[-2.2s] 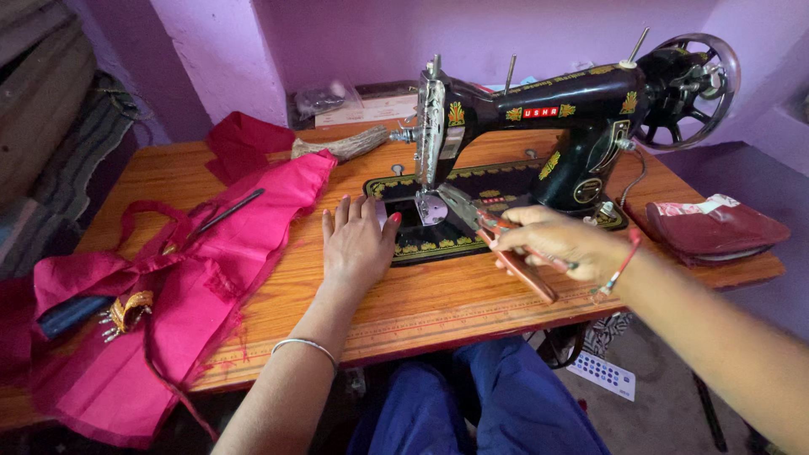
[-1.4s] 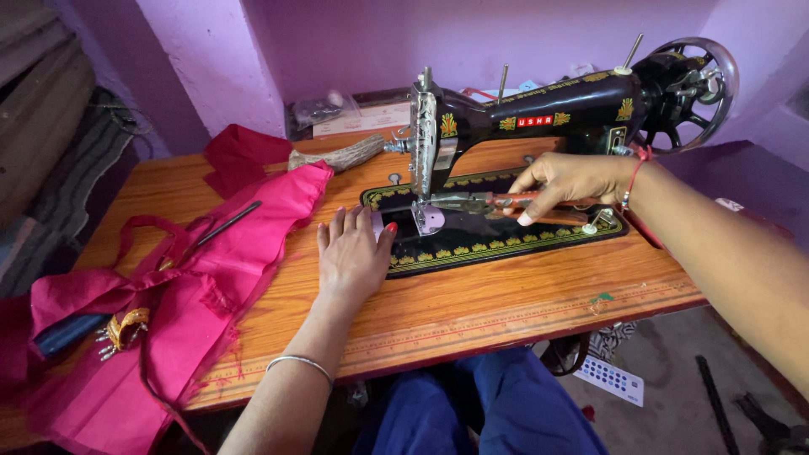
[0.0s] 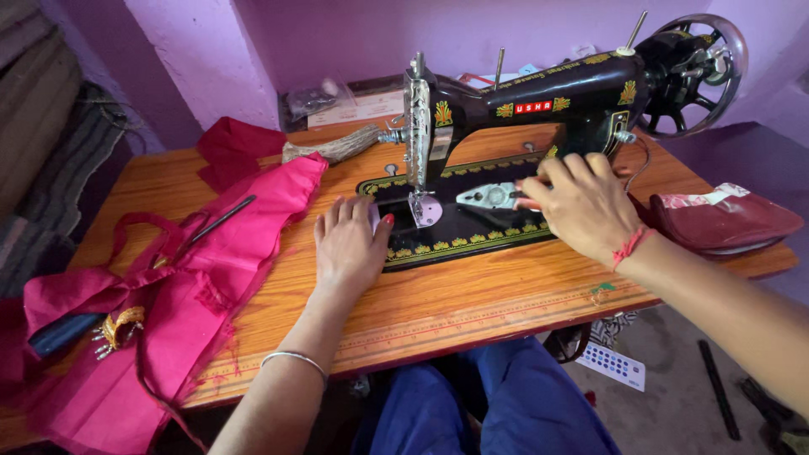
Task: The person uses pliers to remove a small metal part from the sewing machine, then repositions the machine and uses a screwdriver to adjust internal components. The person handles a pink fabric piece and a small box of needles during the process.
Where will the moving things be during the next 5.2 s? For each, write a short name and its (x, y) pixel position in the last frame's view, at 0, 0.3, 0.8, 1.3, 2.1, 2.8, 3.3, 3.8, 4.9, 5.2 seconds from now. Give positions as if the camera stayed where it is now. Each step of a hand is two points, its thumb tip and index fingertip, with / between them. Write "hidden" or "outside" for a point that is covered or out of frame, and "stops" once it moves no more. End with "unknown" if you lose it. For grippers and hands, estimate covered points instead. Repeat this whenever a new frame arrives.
red-handled pliers: (521, 196) (504, 198) (510, 191) stops
left hand: (386, 221)/(367, 197) (414, 210)/(410, 203) (414, 210)/(407, 204) (415, 208)/(410, 204) (417, 206)/(412, 202) (420, 208)/(416, 204) (409, 189)/(415, 192) (418, 198)/(423, 195) (413, 194)/(425, 187) (411, 190)/(420, 188)
right hand: (534, 200)/(529, 188) (499, 232)/(526, 202) (431, 194)/(453, 196) (440, 196)/(446, 194) (437, 196)/(445, 191) (436, 194)/(447, 190) (443, 203)/(430, 210) (434, 215)/(432, 221) (447, 198)/(428, 202) (458, 190)/(425, 201)

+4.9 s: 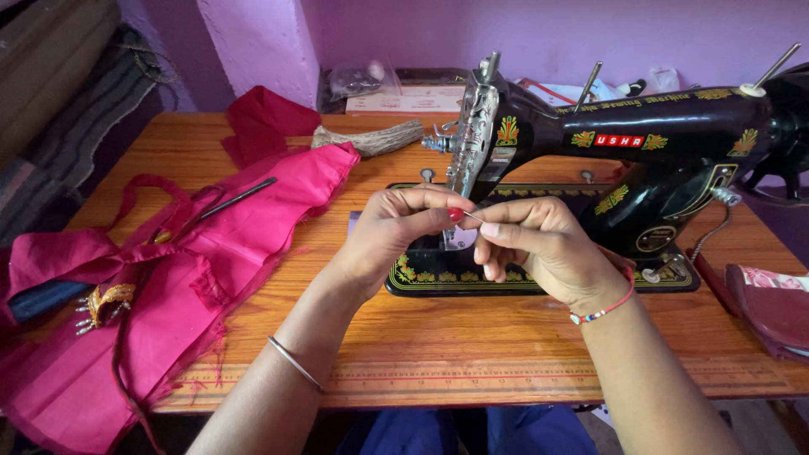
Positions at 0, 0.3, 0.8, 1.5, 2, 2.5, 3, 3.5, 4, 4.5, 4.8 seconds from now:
pink fabric piece with frayed edge: (187, 272) (187, 272) (187, 272) (187, 272) (187, 272) (187, 272) (187, 272) (187, 272) (199, 254) (198, 231) (230, 242)
left hand: (453, 215)/(467, 210) (451, 210)/(461, 209) (452, 219)/(462, 208) (449, 216)/(457, 211) (436, 221)/(426, 219) (344, 208)/(342, 206) outside (182, 364)/(188, 314) (233, 296)/(165, 223) (243, 277)/(201, 213) outside
right hand: (491, 227)/(467, 226) (507, 222)/(464, 225) (494, 233)/(469, 224) (477, 222)/(469, 230) (447, 229)/(452, 230) (367, 244)/(375, 228) (118, 441)/(56, 340) (189, 313)/(166, 249) (314, 284)/(307, 229) (287, 284)/(273, 244) (253, 257)/(273, 240)

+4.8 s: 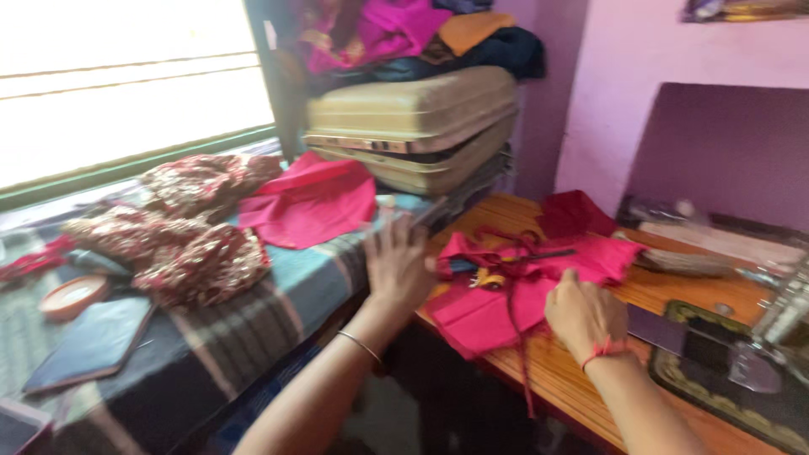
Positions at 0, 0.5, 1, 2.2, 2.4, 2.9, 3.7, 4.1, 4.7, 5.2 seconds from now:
left hand: (431, 263)/(419, 229) (288, 258)/(272, 239) (352, 247)/(320, 236) (611, 331)/(587, 305) (765, 263)/(761, 220) outside outside outside outside outside
right hand: (558, 294)/(573, 290) (486, 294)/(493, 269) (492, 280)/(491, 263) outside outside outside outside outside outside outside

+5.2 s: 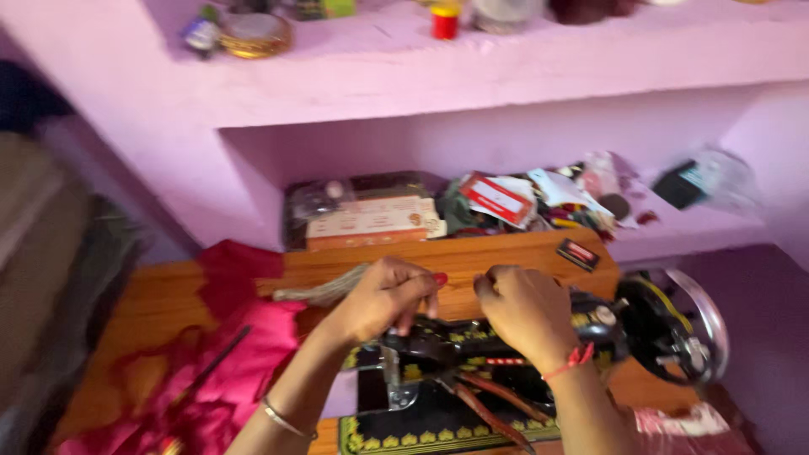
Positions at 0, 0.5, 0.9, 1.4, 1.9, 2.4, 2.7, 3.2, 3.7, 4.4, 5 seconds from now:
left hand: (434, 278)/(426, 313) outside unknown
right hand: (477, 273)/(489, 287) outside unknown

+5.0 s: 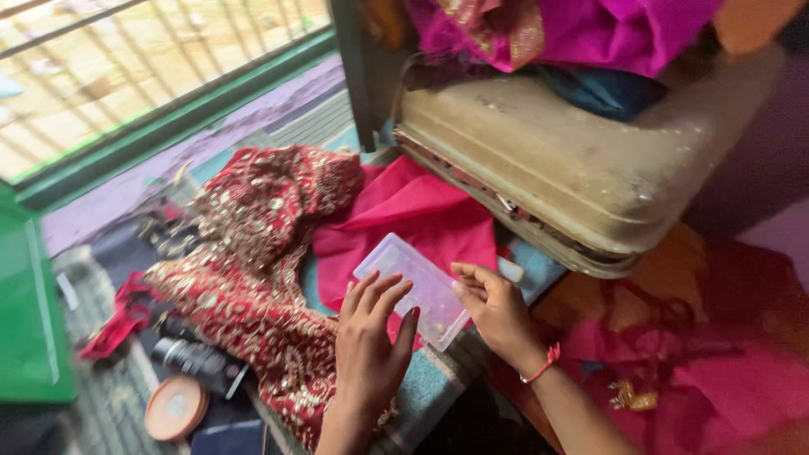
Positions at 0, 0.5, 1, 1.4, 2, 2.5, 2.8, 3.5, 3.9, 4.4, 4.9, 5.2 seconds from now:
small clear plastic needle box: (415, 288) (494, 295) stops
left hand: (414, 312)/(407, 282) (766, 439)/outside outside outside outside outside outside outside outside outside outside outside
right hand: (455, 284)/(453, 268) (770, 446)/(777, 422) outside outside outside outside outside outside outside outside outside outside

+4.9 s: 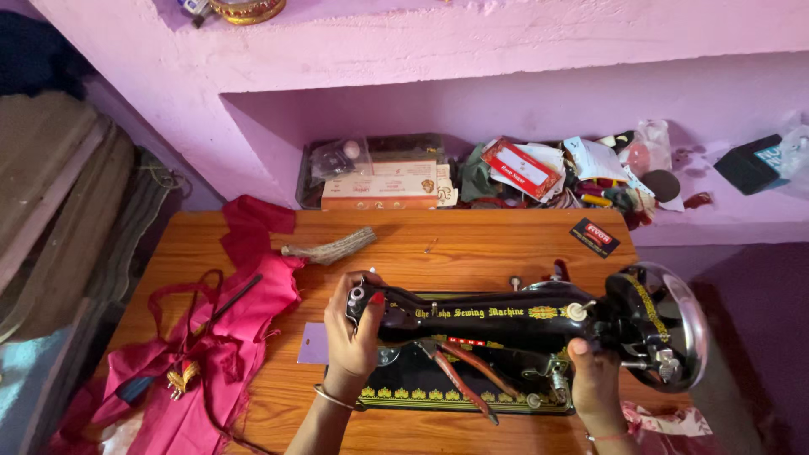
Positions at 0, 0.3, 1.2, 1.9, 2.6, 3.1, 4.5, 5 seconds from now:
red-handled pliers: (458, 367) (458, 367) (458, 367) (460, 381) (199, 407) (199, 401) (207, 399) (207, 399)
black Usha sewing machine: (480, 331) (483, 331) (496, 323) stops
left hand: (378, 295)/(378, 285) (382, 296)/(379, 284) (413, 396)/(411, 376) (487, 428)/(495, 407) (249, 404)/(253, 381) (269, 373)/(264, 356) (397, 312)/(377, 261) (398, 310)/(385, 280)
right hand: (577, 338)/(567, 328) (582, 342)/(577, 319) (557, 389)/(558, 382) (509, 388)/(510, 366) (364, 435)/(368, 400) (414, 420)/(420, 389) (495, 329)/(500, 281) (563, 365)/(605, 349)

